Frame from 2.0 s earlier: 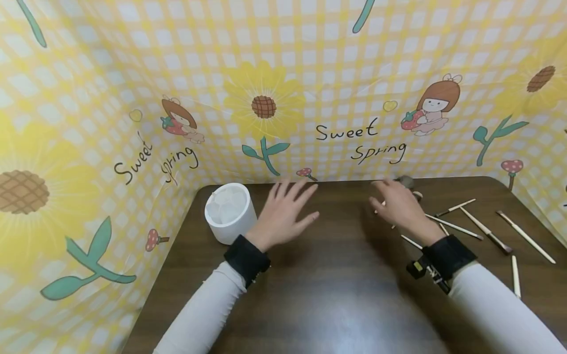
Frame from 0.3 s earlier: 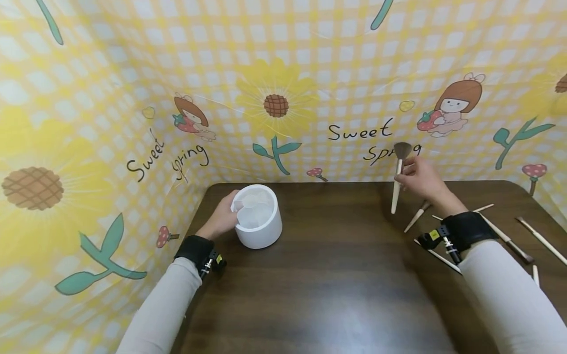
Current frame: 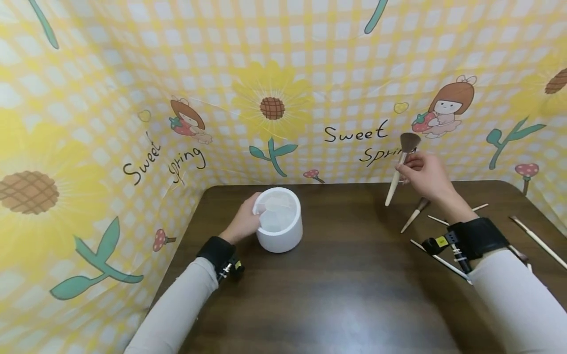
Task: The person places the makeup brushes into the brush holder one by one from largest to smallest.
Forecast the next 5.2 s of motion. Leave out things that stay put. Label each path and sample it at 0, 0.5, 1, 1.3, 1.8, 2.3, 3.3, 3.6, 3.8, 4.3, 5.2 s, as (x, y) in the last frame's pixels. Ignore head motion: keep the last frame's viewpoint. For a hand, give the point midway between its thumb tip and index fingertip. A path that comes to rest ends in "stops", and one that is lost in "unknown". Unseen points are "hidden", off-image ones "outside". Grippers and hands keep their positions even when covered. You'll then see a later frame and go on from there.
white round brush holder: (278, 220) (329, 226) (345, 229) stops
large fan-shaped powder brush: (400, 169) (392, 156) (368, 175) (360, 184) (351, 191) stops
round-headed foundation brush: (414, 215) (414, 215) (414, 215) (414, 215) (414, 215) (414, 215) (416, 214) (415, 211) (412, 202) (405, 170) (379, 186)
left hand: (260, 206) (309, 210) (329, 211) stops
right hand: (388, 164) (379, 154) (355, 173) (346, 186) (338, 194) (346, 187) (408, 203) (402, 205) (400, 197) (388, 164) (358, 189)

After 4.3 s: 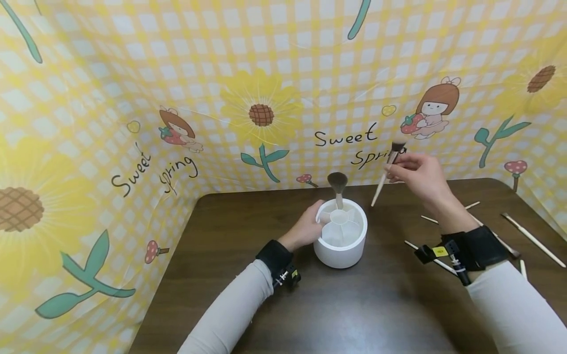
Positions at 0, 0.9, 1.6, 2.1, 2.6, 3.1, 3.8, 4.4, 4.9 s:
round-headed foundation brush: (386, 173) (359, 191) (356, 202) (355, 196) stops
angled dark-bristled brush: (507, 247) (507, 247) (507, 247) (495, 235) (491, 231) (487, 230) (484, 235) (491, 223) (436, 176)
right hand: (377, 166) (349, 192) (346, 204) (404, 194) (490, 234) (486, 232) (477, 226) (480, 219) (420, 175)

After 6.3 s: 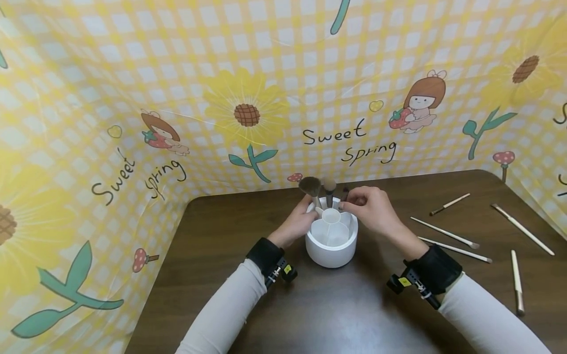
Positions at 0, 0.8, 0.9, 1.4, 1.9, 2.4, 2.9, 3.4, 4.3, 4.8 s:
cream-handled eyeshadow brush: (523, 229) (523, 229) (521, 227) (518, 223) (513, 220) (470, 180) (394, 170) (359, 188) (346, 201) (346, 201)
right hand: (333, 204) (405, 187) (441, 183) (511, 216) (503, 220) (450, 172) (383, 163) (350, 179) (357, 181) (446, 198)

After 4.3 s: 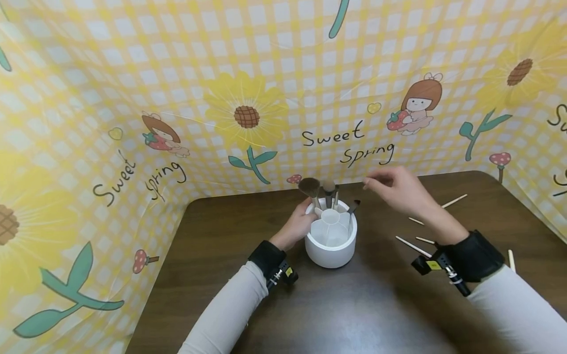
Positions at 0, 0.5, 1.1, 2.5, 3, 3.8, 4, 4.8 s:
cream-handled blending brush: (512, 263) (512, 263) (516, 284) (400, 189) (341, 190) (326, 201) stops
right hand: (355, 182) (443, 199) (492, 266) (385, 190) (329, 191) (393, 182) (420, 197) (411, 222)

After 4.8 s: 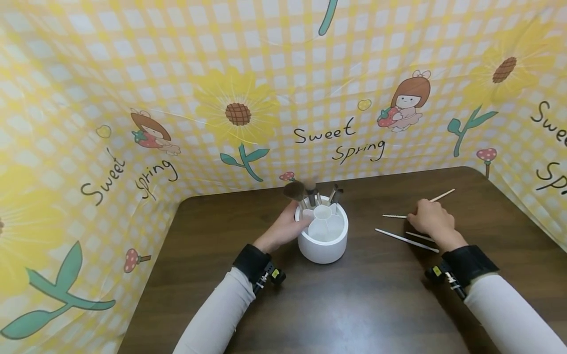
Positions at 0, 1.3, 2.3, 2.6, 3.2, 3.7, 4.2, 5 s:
slim brush with taupe bristles: (409, 217) (373, 179) (341, 203) stops
small dark-tipped detail brush: (440, 197) (440, 197) (440, 197) (440, 197) (429, 204) (421, 193) (380, 173) (344, 209)
right hand: (401, 218) (362, 181) (344, 213) (378, 195) (419, 203) (410, 193) (377, 167) (335, 211)

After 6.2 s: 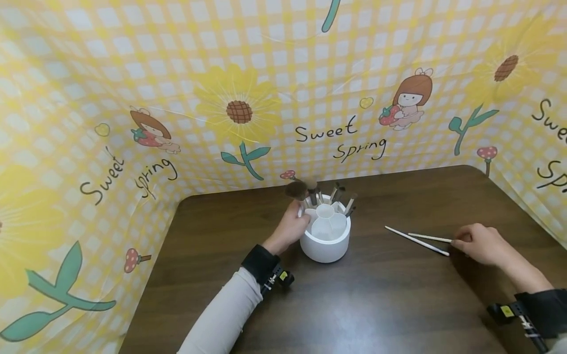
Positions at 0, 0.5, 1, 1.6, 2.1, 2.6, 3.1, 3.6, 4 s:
thin cream detail brush: (440, 239) (434, 232) (438, 215) (381, 202) (353, 221) (349, 217) stops
thin white-tipped brush: (417, 241) (417, 241) (417, 241) (417, 241) (417, 241) (415, 243) (414, 244) (418, 260) (420, 253)
right hand: (439, 239) (425, 220) (421, 200) (378, 196) (348, 221) (359, 224) (406, 250) (400, 246) (401, 242)

